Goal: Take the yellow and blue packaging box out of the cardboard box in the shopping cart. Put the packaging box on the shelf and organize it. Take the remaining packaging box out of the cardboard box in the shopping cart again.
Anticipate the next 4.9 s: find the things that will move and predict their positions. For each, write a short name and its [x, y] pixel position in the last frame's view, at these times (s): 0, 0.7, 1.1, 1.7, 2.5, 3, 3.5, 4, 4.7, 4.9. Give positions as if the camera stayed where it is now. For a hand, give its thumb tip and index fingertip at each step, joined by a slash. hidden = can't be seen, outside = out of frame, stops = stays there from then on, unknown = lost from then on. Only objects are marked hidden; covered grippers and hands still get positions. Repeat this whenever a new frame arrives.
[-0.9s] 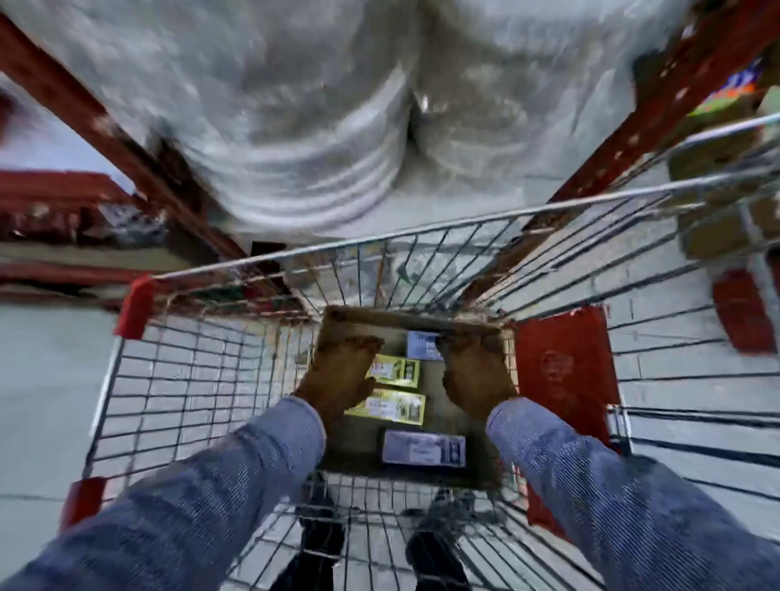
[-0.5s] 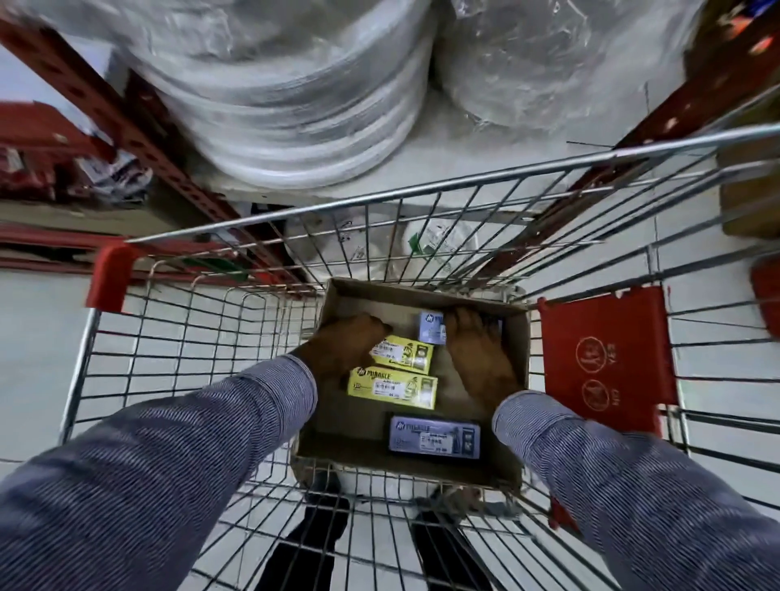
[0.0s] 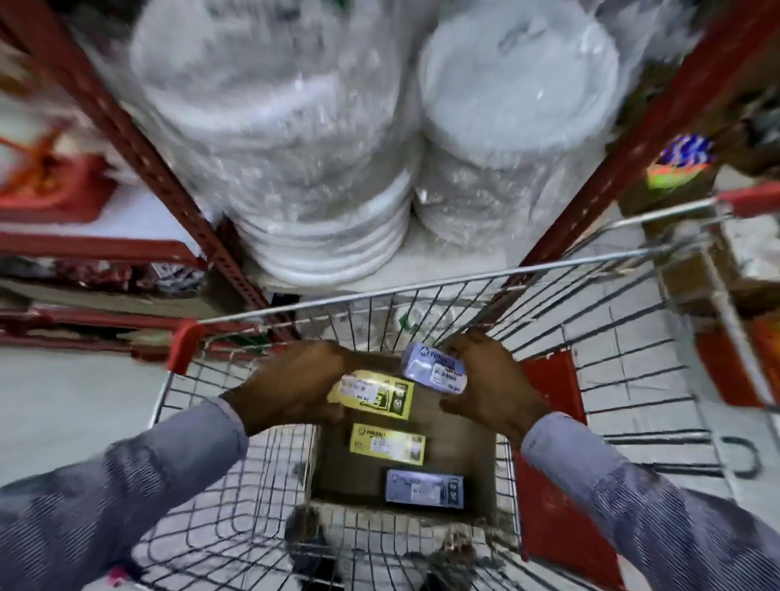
yellow packaging box: [388, 445] [388, 445] [388, 445] [388, 445] [388, 445] [388, 445] [388, 445] [399, 443] [328, 279] outside
blue packaging box: [424, 490] [424, 490] [424, 490] [424, 490] [424, 490] [424, 490] [424, 490] [416, 484] [465, 340] [554, 165]

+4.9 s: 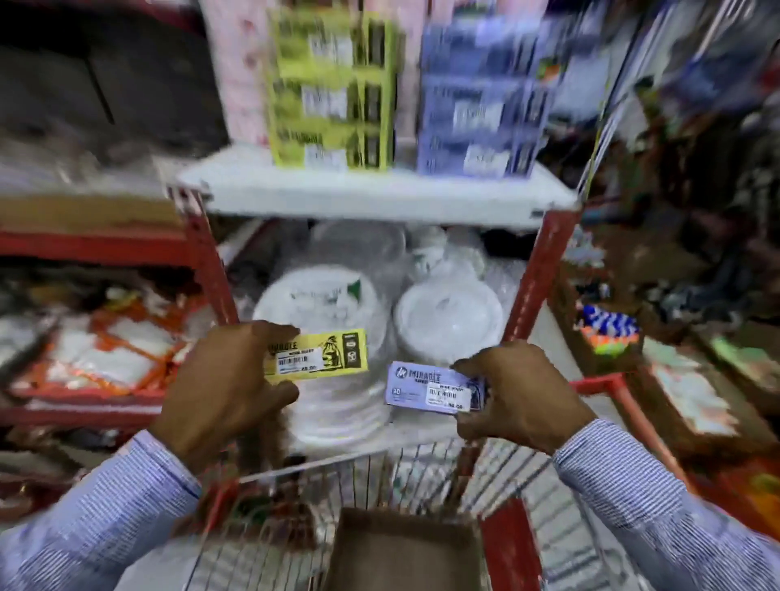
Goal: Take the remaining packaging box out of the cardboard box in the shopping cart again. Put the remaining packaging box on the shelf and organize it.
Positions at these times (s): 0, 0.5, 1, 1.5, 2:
yellow packaging box: [316, 355] [266, 11] outside [321, 10] [313, 24]
blue packaging box: [435, 389] [484, 28] [491, 35] [497, 44] [497, 44]
left hand: [294, 392]/[295, 333] [234, 89]/outside [304, 35]/outside [297, 31]/outside [290, 55]/outside
right hand: [462, 425]/[464, 387] [514, 86]/[528, 40] [507, 62]/[520, 23] [401, 75]/outside [375, 106]/outside

